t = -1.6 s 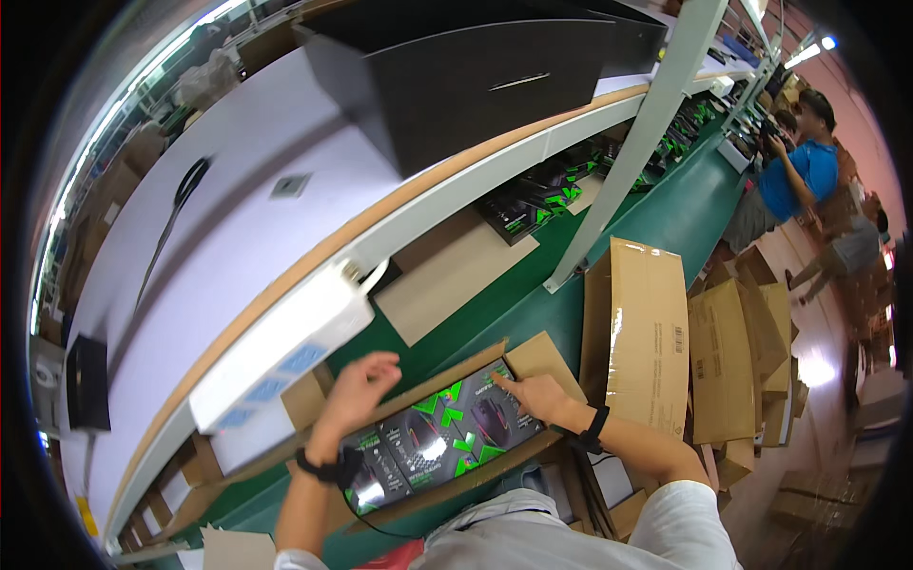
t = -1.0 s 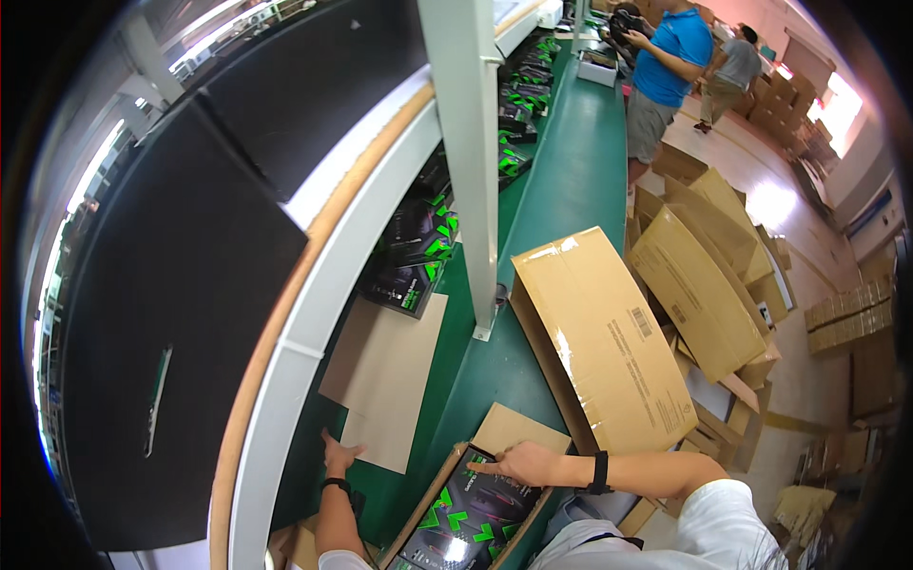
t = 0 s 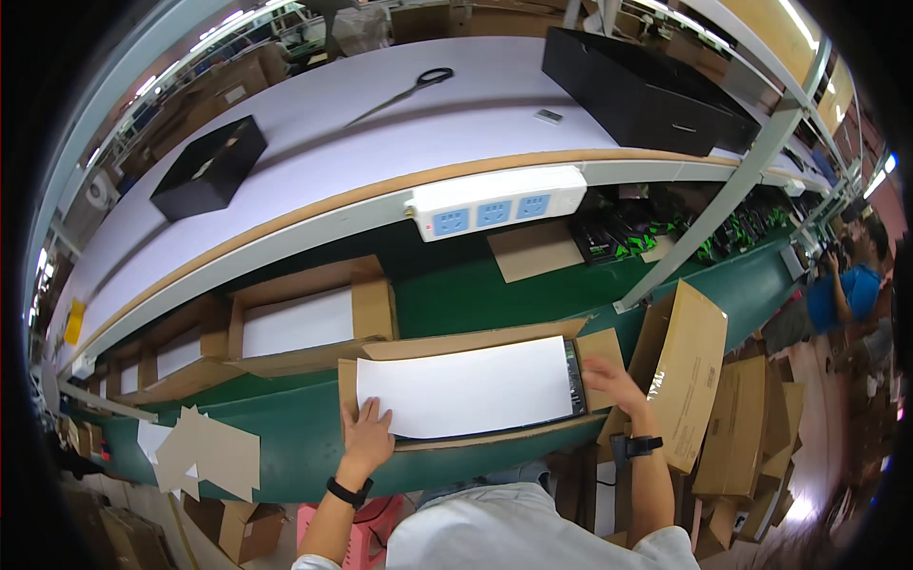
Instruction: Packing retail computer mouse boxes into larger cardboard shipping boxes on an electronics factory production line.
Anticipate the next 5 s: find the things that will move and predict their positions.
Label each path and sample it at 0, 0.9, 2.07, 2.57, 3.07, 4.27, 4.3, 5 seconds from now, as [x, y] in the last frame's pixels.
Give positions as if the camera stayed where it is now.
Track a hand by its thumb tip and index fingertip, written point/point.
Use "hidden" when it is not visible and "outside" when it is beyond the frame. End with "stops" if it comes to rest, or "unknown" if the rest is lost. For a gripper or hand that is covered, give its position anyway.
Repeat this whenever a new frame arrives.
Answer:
brown cardboard shipping box: [478, 390] [503, 381] [276, 314] stops
brown cardboard shipping box: [678, 373] [678, 373] [678, 373] [678, 382] [490, 346] [487, 406] stops
white and tan cardboard liner sheet: [464, 388] [482, 384] hidden hidden hidden hidden hidden hidden
left hand: [391, 433]/[386, 413] [373, 400]/[369, 387] [328, 405]/[319, 397] [413, 405]/[415, 395] [385, 373]/[367, 361] [400, 432]/[401, 426] [395, 428]/[396, 421] [405, 421]/[405, 412]
right hand: [589, 371]/[584, 360] [623, 385]/[621, 372] [624, 390]/[663, 375] [644, 425]/[670, 404] [553, 456]/[549, 438] [489, 456]/[495, 450] [489, 455]/[495, 450] [485, 459]/[490, 442]

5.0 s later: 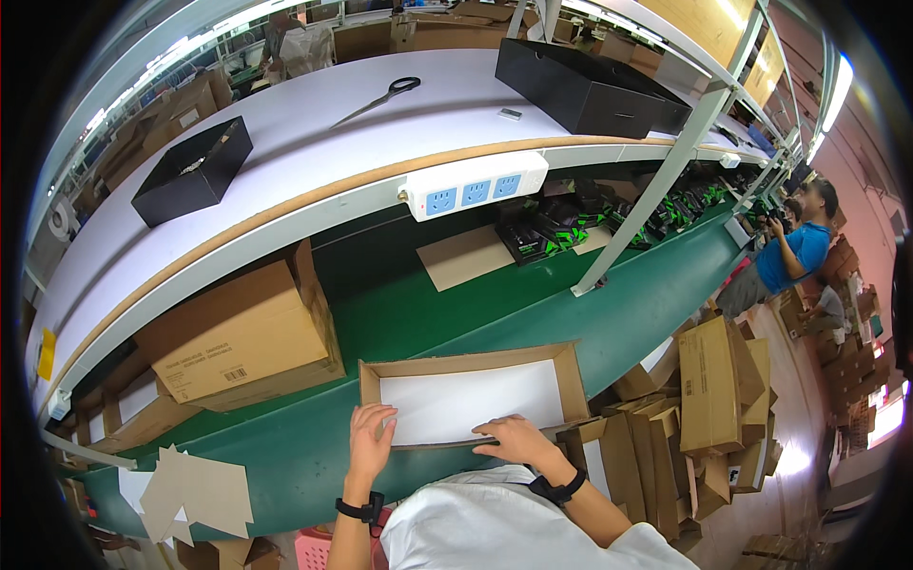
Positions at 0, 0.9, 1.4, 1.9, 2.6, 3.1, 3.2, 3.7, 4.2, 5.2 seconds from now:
black and green mouse box: [531, 235] [531, 235] [534, 218] [516, 256] [510, 238] [515, 238] [521, 239] [505, 255] [555, 388] [467, 382]
black and green mouse box: hidden hidden [491, 245] hidden hidden [487, 266] [490, 271] [455, 293] [423, 382] [411, 385]
left hand: [394, 424]/[394, 414] [483, 282]/[481, 282] [492, 234]/[476, 234] [500, 277]/[495, 274] [478, 266]/[485, 266] [492, 263]/[484, 257] [494, 268]/[485, 260] [451, 262]/[442, 260] [391, 359]/[397, 359] [449, 425]/[448, 421]
right hand: [479, 450]/[480, 433] [554, 266]/[557, 267] [545, 221]/[559, 236] [524, 263]/[537, 276] [515, 247]/[532, 253] [515, 245]/[530, 258] [521, 244]/[531, 255] [523, 261]/[516, 278] [586, 370]/[567, 391] [498, 399]/[499, 378]

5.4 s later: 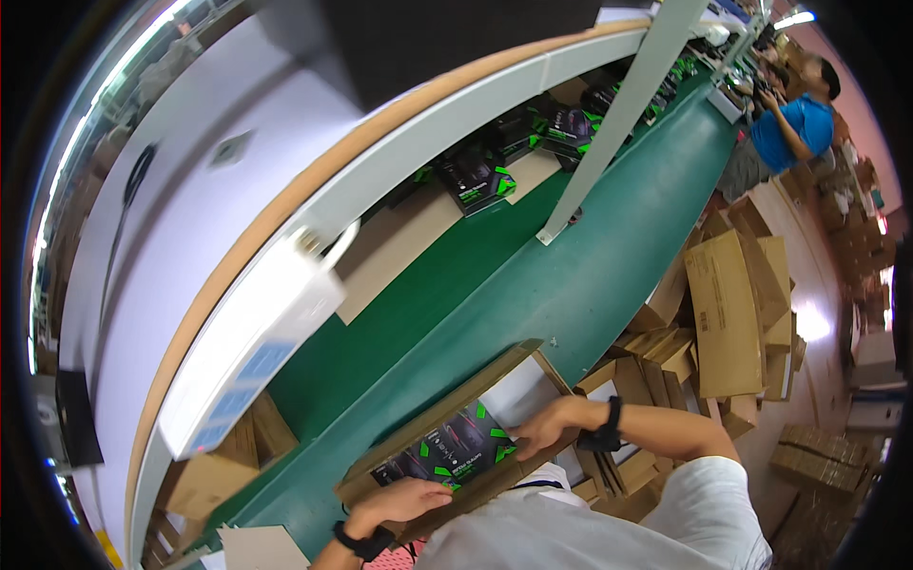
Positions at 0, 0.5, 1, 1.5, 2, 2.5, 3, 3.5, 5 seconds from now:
black and green mouse box: hidden [383, 180] [392, 210] [385, 498] [411, 459] [401, 466] [403, 460] [396, 471] [396, 471]
black and green mouse box: [475, 177] [455, 187] [455, 212] [526, 403] [532, 379] [520, 374] [518, 376] [514, 374] [505, 420]
black and green mouse box: [445, 151] [445, 151] [445, 151] [445, 151] [445, 151] [445, 151] [445, 151] [445, 151] [422, 219]
black and green mouse box: [514, 133] [514, 133] [514, 133] [514, 133] [514, 133] [514, 133] [514, 133] [514, 133] [477, 162]
left hand: [443, 494]/[444, 488] [366, 177]/[344, 190] [391, 215]/[363, 215] [344, 487]/[348, 462] [386, 476]/[370, 462] [431, 493]/[427, 464] [448, 478]/[453, 454] [439, 480]/[441, 461] [397, 261]/[398, 218]
right hand: [506, 441]/[501, 420] [483, 187]/[506, 188] [485, 226]/[508, 211] [596, 359]/[561, 351] [554, 377]/[558, 348] [545, 373]/[538, 333] [534, 385]/[523, 336] [514, 383]/[522, 356] [463, 184]/[484, 153]

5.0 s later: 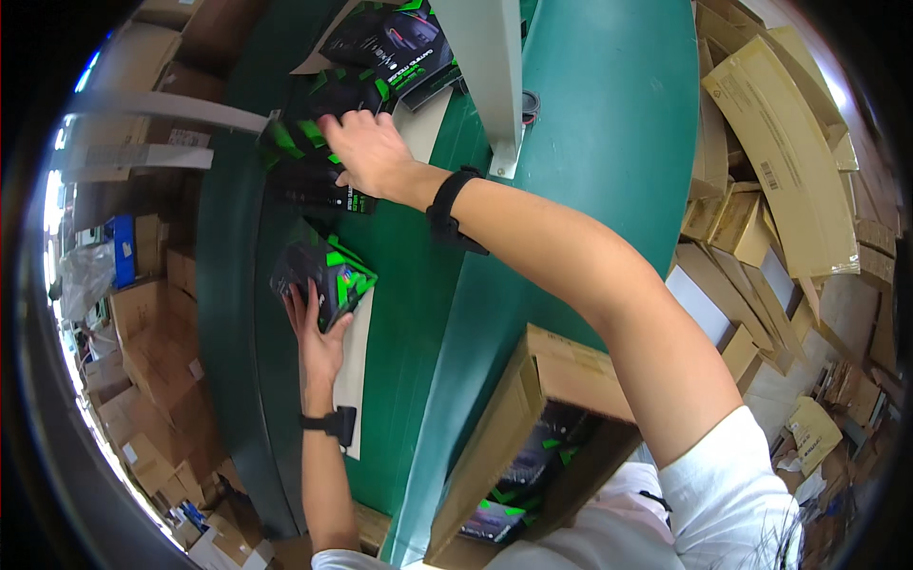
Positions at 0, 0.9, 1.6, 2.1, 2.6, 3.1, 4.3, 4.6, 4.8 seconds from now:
black and green mouse box: [322, 281] [493, 540] [524, 445] [537, 429] [519, 480] [548, 433] [532, 443] [532, 478] [532, 478]
black and green mouse box: [321, 160] [529, 502] [569, 495] [555, 569] [555, 569] [555, 569] [589, 420] stops
left hand: [346, 319]/[309, 279] [493, 555]/[464, 524] [559, 480]/[558, 456] [534, 462]/[489, 450] [509, 512]/[472, 493] [542, 473]/[503, 462] [586, 459]/[584, 434] [477, 543]/[461, 523] [355, 470]/[334, 448]
right hand: [341, 183]/[334, 127] [561, 404]/[562, 348] [615, 359]/[591, 322] [525, 434]/[489, 408] [533, 468]/[493, 449] [560, 430]/[534, 382] [558, 390]/[542, 372] [605, 444]/[583, 409] [609, 450]/[591, 404]

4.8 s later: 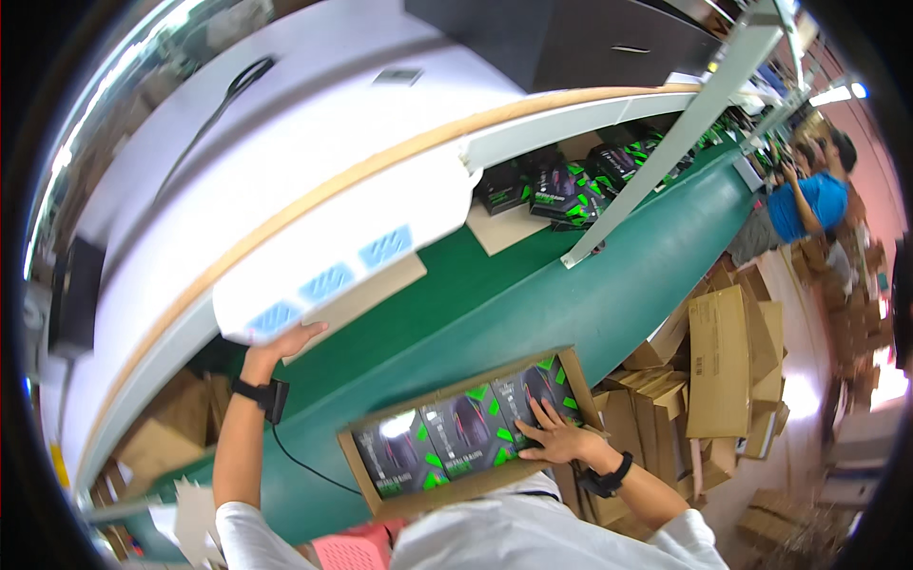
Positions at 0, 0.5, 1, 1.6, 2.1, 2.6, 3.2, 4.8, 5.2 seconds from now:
brown cardboard shipping box: [468, 430] [468, 430] [468, 430] [468, 430] [468, 430] [468, 430] [468, 430] [266, 349] [263, 354]
white and tan cardboard liner sheet: [357, 301] [357, 301] [357, 301] [350, 313] [348, 332] [402, 314] [516, 429] [255, 351] [255, 351]
left hand: [326, 341]/[320, 317] [325, 314]/[310, 272] [351, 305]/[335, 266] [328, 318]/[315, 288] [327, 328]/[314, 304] [368, 415]/[368, 398] [511, 496]/[494, 462] [226, 396]/[222, 385] [336, 438]/[337, 432]
right hand: [525, 457]/[523, 423] [509, 460]/[505, 432] unknown

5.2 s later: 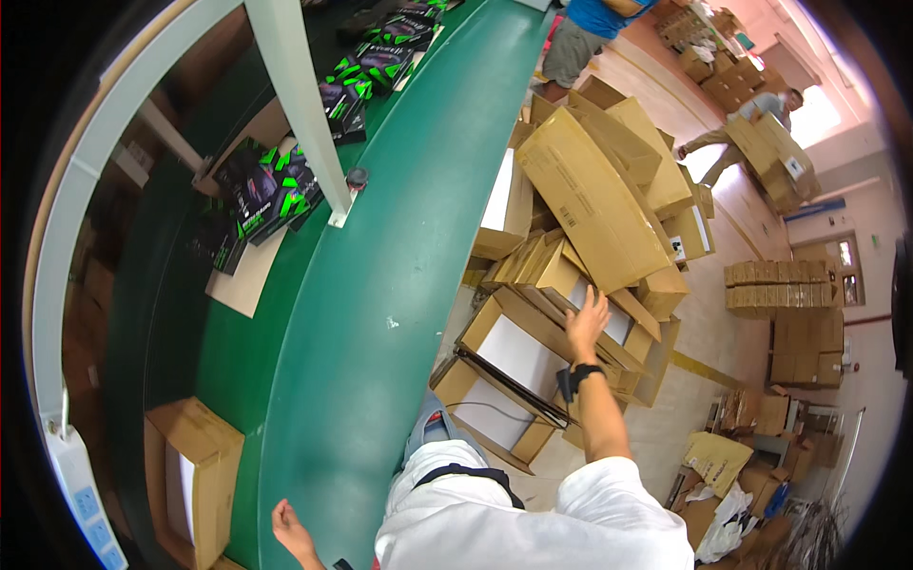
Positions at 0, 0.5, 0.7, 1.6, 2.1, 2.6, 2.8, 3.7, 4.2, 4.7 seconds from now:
brown cardboard shipping box: [596, 302] [573, 261] [439, 356] [342, 421] [341, 399] stops
black and green mouse box: [220, 242] [220, 242] [220, 242] [220, 242] [220, 242] [236, 256] [245, 257] [277, 477] [302, 442] [302, 439]
black and green mouse box: [274, 192] [274, 192] [274, 192] [274, 192] [274, 192] [269, 202] [276, 201] [336, 407] [385, 331] [377, 356]
left hand: [285, 508]/[284, 502] [266, 507]/[265, 497] [313, 488]/[313, 468] [296, 497]/[268, 479] [241, 444]/[228, 422] [224, 268]/[214, 281] [241, 271]/[234, 284] [286, 515]/[304, 498] [306, 465]/[274, 460] [331, 463]/[305, 459]
right hand: [575, 307]/[592, 288] [585, 339]/[584, 321] [439, 458]/[402, 449] [436, 358]/[436, 336] [293, 217]/[298, 207] [283, 216]/[304, 183] [291, 215]/[307, 182] [389, 368]/[388, 388] [427, 311]/[425, 264] [390, 358]/[399, 331]

